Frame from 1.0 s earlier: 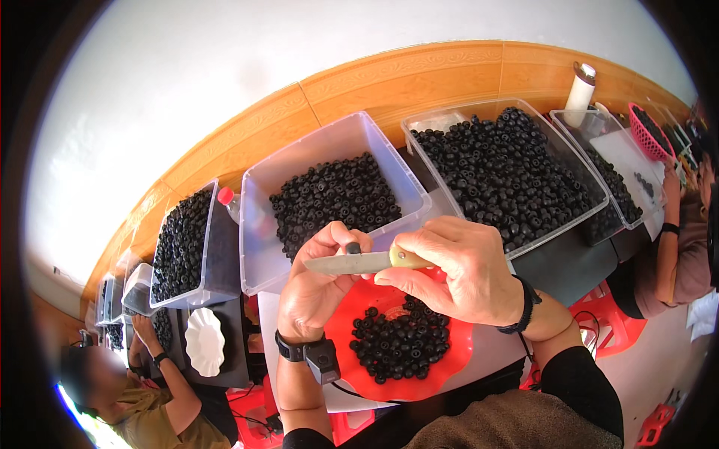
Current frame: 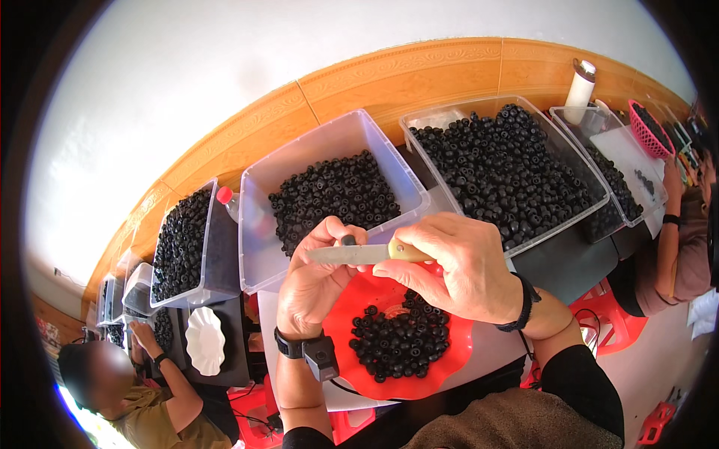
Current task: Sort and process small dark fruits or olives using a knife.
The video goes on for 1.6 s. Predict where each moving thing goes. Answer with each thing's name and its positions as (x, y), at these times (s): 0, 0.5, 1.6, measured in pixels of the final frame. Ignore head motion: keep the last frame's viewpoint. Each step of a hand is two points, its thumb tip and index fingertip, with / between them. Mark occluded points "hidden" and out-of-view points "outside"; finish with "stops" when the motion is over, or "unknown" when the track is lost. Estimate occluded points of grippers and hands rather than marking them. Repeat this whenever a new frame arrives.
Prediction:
knife with pale yellow handle: (380, 253) (386, 229) (471, 299)
small dark olive: (348, 241) (339, 253) hidden
left hand: (337, 257)/(344, 238) (329, 257)/(336, 248) (280, 197)/(280, 187)
right hand: (385, 273)/(405, 248) (390, 246)/(412, 230) (469, 316)/(479, 313)

